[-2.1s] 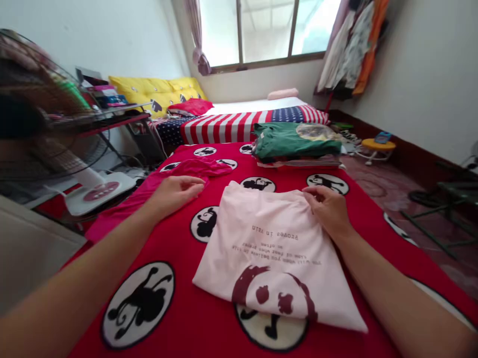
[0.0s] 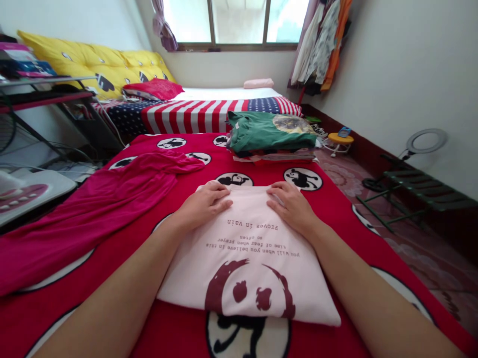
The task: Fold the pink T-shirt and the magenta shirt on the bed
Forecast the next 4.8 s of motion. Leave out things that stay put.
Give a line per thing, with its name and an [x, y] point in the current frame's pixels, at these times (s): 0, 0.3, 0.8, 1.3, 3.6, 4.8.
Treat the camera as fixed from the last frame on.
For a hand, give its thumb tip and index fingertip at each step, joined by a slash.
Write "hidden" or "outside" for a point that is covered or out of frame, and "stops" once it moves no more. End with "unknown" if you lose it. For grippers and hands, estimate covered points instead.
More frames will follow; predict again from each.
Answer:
pale pink printed T-shirt: [249, 249] [251, 247] [244, 242] [243, 233] [274, 127] [268, 130]
left hand: [232, 202]/[235, 196] [235, 207]/[232, 192] [234, 207]/[234, 192] [228, 200]/[234, 194] [212, 189]/[214, 181] [208, 188]/[213, 183]
right hand: [268, 201]/[264, 195] [277, 195]/[271, 192] [250, 283]/[243, 251] [256, 258]/[241, 255] [296, 109]/[301, 106] [197, 220]/[206, 209]

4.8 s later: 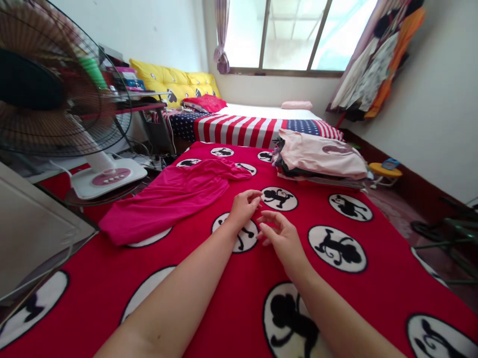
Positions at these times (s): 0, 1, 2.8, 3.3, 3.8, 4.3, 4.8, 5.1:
magenta shirt: [176, 196] [172, 198] [255, 204] [257, 202] [289, 234] [289, 236] [290, 236] [284, 236]
left hand: [260, 197]/[264, 194] [217, 187]/[211, 183] [241, 164]/[237, 169] [207, 150]/[211, 155] [230, 172]/[227, 164] [269, 206]/[266, 179] [241, 173]/[243, 173] [243, 163]/[244, 165]
right hand: [260, 224]/[262, 216] [259, 232]/[257, 229] [298, 208]/[316, 191] [365, 187]/[376, 181] unknown

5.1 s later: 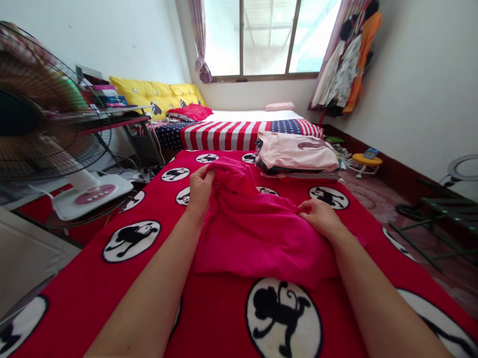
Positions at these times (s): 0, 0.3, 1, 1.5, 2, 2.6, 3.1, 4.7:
magenta shirt: [265, 232] [266, 228] [249, 238] [260, 212] [267, 213] [266, 215] [266, 215] [261, 282]
left hand: [217, 167]/[219, 169] [199, 167]/[201, 172] [189, 162]/[193, 168] [177, 162]/[175, 165] [164, 149]/[172, 145] [232, 169]/[234, 167] [228, 272]/[226, 267] [252, 217]/[253, 207]
right hand: [299, 212]/[297, 211] [312, 201]/[312, 197] [281, 258]/[274, 264] [345, 174]/[358, 169] [362, 171]/[371, 165] [318, 170]/[320, 163] [307, 198]/[303, 182] [327, 218]/[327, 212]

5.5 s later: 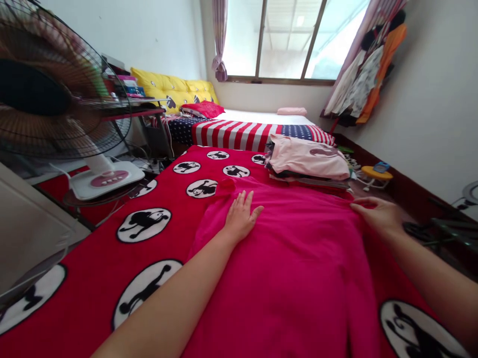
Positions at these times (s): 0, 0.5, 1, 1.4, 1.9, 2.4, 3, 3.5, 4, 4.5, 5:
magenta shirt: [280, 268] [272, 268] [265, 264] [268, 259] [279, 257] [279, 255] [279, 255] [279, 255] [280, 253] [280, 257] [279, 257]
left hand: [261, 207]/[251, 193] [260, 213]/[253, 199] [223, 196]/[213, 184] [262, 193]/[255, 184] [261, 195]/[254, 185] unknown
right hand: [351, 206]/[354, 206] [282, 209]/[282, 200] [286, 211]/[283, 205] [285, 211]/[283, 204] [338, 204]/[343, 194] [315, 211]/[322, 209] [312, 223]/[319, 227] [299, 217]/[306, 220] [325, 193]/[326, 187] [336, 212]/[342, 212] [355, 204]/[355, 201]

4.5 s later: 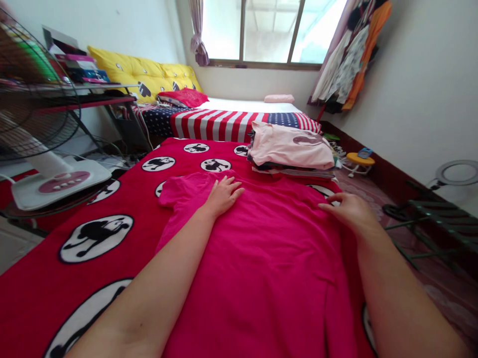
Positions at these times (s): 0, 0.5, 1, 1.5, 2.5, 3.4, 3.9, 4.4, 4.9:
magenta shirt: [261, 257] [261, 257] [260, 257] [255, 262] [240, 298] [251, 287] [258, 269] [261, 265] [259, 265]
left hand: [242, 189]/[242, 184] [243, 191]/[244, 184] [247, 196]/[246, 187] [246, 191]/[241, 183] outside/[167, 343] [235, 310]/[240, 297] [273, 234]/[267, 208] unknown
right hand: [319, 204]/[326, 203] [338, 195]/[339, 191] [306, 197]/[304, 196] [290, 201]/[291, 190] outside [377, 324]/[366, 314] [321, 197]/[330, 204] [322, 192]/[325, 186] [257, 194]/[252, 185]

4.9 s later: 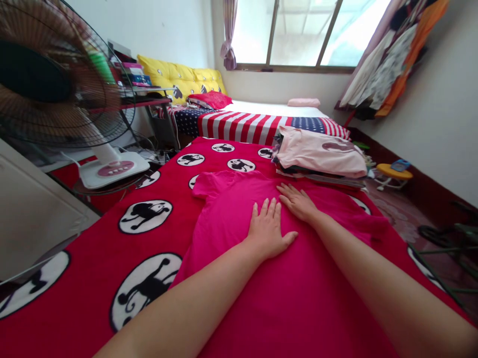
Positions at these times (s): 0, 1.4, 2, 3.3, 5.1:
magenta shirt: [280, 264] [264, 266] [269, 269] [298, 299] [303, 280]
left hand: [299, 233]/[281, 204] [230, 183]/[223, 174] [235, 178]/[227, 174] [220, 294]/[214, 285] [285, 215]/[285, 202]
right hand: [281, 195]/[276, 187] [290, 212]/[287, 203] [290, 212]/[287, 203] [269, 192]/[261, 186] [366, 227]/[376, 233]

